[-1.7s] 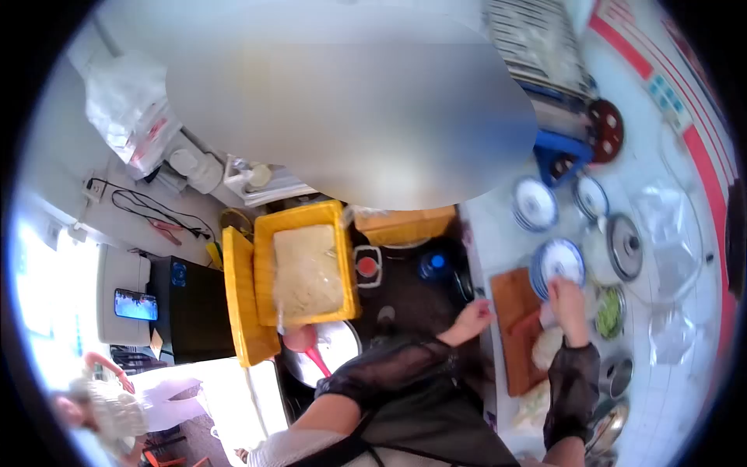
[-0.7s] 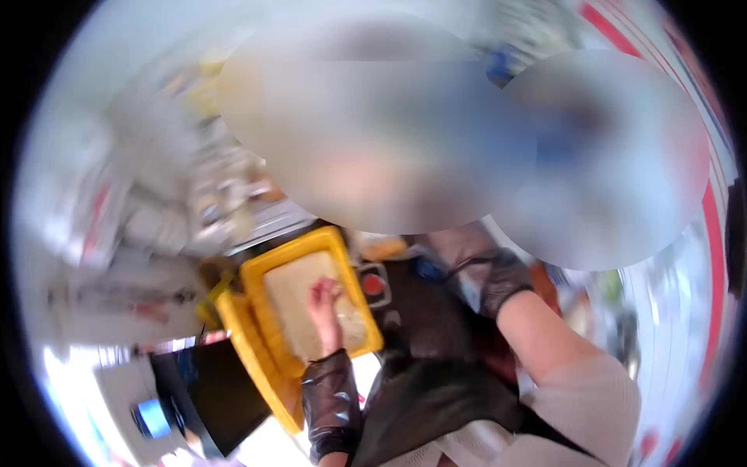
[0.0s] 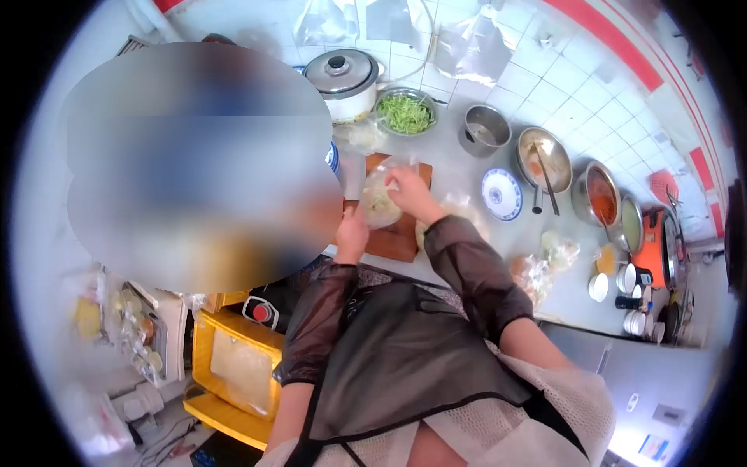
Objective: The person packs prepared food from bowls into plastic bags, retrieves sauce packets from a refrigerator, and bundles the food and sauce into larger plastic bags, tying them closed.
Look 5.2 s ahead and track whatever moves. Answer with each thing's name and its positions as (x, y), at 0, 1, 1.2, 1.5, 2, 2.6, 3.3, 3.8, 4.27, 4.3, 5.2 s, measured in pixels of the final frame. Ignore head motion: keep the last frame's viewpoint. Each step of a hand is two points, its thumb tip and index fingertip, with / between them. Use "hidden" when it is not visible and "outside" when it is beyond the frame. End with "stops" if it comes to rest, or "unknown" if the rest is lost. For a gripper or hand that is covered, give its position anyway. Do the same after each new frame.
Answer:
small clear bag of white noodles: (381, 198) (414, 193) (415, 181) (407, 183) (405, 186) (402, 192) (393, 193) (392, 194) (393, 194) (392, 196) (412, 193)
left hand: (367, 218)/(358, 204) (415, 185)/(410, 162) (390, 172)/(375, 144) (371, 189)/(365, 186) (400, 172)/(401, 167) (393, 170)/(398, 166) (388, 177)/(387, 176) (389, 183)/(387, 182) (385, 181)/(387, 178) (386, 179)/(388, 176) (458, 244)/(456, 228)
right hand: (390, 189)/(388, 184) (411, 159)/(415, 157) (430, 156)/(431, 157) (439, 161)/(442, 161) (406, 156)/(408, 157) (400, 177)/(394, 172) (401, 178)/(397, 175) (393, 170)/(395, 167) (394, 174)/(395, 170) (392, 175)/(392, 172) (480, 231)/(484, 231)

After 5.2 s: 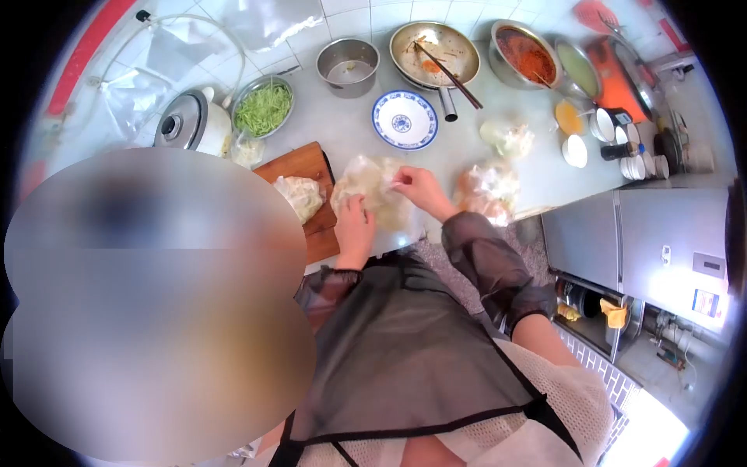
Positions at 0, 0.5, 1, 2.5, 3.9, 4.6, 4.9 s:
small clear bag of white noodles: (299, 197) (299, 197) (299, 197) (299, 197) (339, 149) hidden hidden
clear bag of noodles with green shreds: (372, 193) (372, 195) (387, 201) (371, 197) (375, 203) stops
left hand: (379, 212)/(366, 198) (358, 218)/(361, 217) (341, 210)/(346, 209) (360, 202)/(366, 194) (333, 152)/(330, 147) (277, 411)/(272, 409) (304, 466)/(301, 464)
right hand: (392, 185)/(398, 182) (397, 191)/(402, 185) (426, 167)/(435, 170) (383, 204)/(371, 189) (432, 163)/(430, 154) (244, 426)/(245, 424) outside

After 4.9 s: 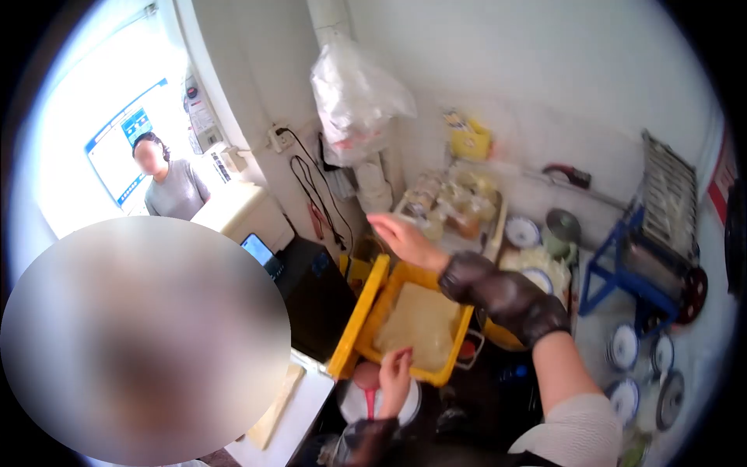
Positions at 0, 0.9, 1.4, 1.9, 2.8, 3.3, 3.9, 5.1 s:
large clear plastic carrier bag: hidden (349, 67) (355, 129) (449, 223) (582, 405) outside hidden outside
left hand: (407, 354)/(408, 348) (350, 153)/(351, 148) (325, 135)/(323, 135) unknown
right hand: (380, 229)/(375, 221) (357, 41)/(360, 40) (363, 56)/(371, 52) unknown

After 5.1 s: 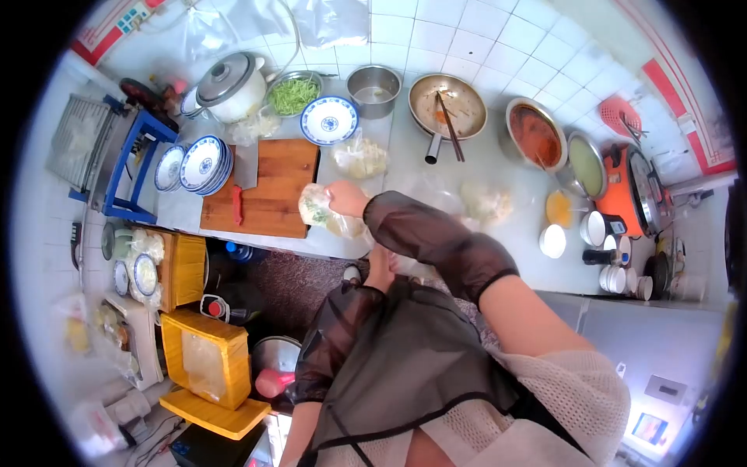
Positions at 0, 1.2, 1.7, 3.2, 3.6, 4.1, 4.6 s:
clear bag of noodles with green shreds: (330, 210) (396, 204) (409, 200) stops
clear bag of reddish-brown food: hidden (453, 250) (453, 250) (450, 245) (461, 245) (374, 194) (372, 197)
large clear plastic carrier bag: (409, 251) (396, 214) (403, 208) (413, 200) (415, 200) (389, 205) (380, 199)
left hand: (375, 237)/(390, 242) (363, 236)/(369, 233) (365, 225)/(373, 223) (353, 201)/(350, 205) (355, 201)/(357, 203) (364, 216)/(362, 203) (385, 203)/(379, 178)
right hand: (333, 201)/(332, 198) (413, 191)/(418, 189) (437, 195)/(440, 182) (453, 263)/(460, 244) (466, 245)/(472, 248) (378, 170)/(378, 181) (406, 200)/(402, 195)

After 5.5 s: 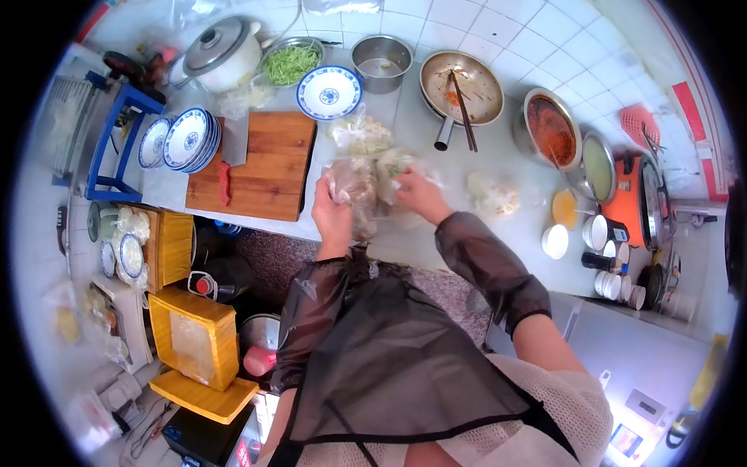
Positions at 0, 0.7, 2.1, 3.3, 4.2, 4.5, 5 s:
small clear bag of white noodles: (361, 134) (361, 134) (361, 134) (378, 155) (416, 220) stops
clear bag of noodles with green shreds: (398, 177) (405, 173) (451, 210) stops
clear bag of reddish-brown food: (353, 190) (364, 188) (436, 237) stops
clear bag of pale yellowish food: (494, 193) (494, 193) (494, 193) (494, 193) (494, 193) (494, 193) (508, 203)
large clear plastic carrier bag: (378, 193) (389, 189) (454, 220) (418, 224) (437, 222) (427, 222) (398, 211)
left hand: (341, 197)/(331, 174) (379, 193)/(375, 167) (390, 216)/(401, 221) (362, 145)/(354, 135) (410, 224)/(419, 227) (411, 225)/(419, 226) (509, 191)/(504, 186)
right hand: (400, 194)/(398, 185) (410, 197)/(406, 183) (528, 214)/(518, 225) (379, 141)/(386, 136) (421, 238)/(428, 238) (478, 227)/(489, 222) (546, 206)/(543, 210)

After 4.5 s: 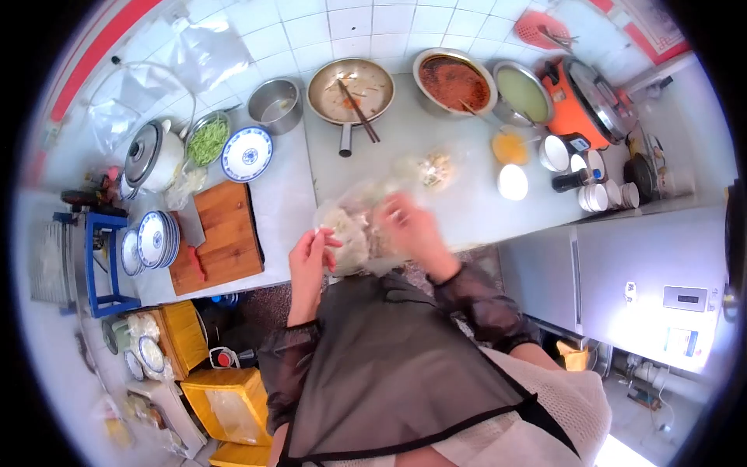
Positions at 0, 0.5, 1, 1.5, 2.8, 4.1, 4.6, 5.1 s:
clear bag of pale yellowish food: (430, 170) (437, 171) (453, 183) (448, 195) (456, 191) (487, 178) (378, 228) (314, 240)
large clear plastic carrier bag: (364, 224) (345, 225) (345, 225) (345, 225) (345, 225) (363, 226) (373, 227) (330, 230)
left hand: (321, 236)/(331, 233) (422, 160)/(415, 158) (443, 169)/(440, 162) (448, 174)/(451, 176) (458, 178)/(453, 181) (333, 238)/(320, 237) (319, 241)/(324, 225) (220, 240)/(235, 224)
right hand: (388, 209)/(400, 199) (468, 156)/(468, 161) (490, 173)/(492, 176) (461, 177)/(465, 175) (465, 171)/(463, 170) (493, 172)/(494, 167) (407, 213)/(412, 199) (330, 165)/(321, 176)

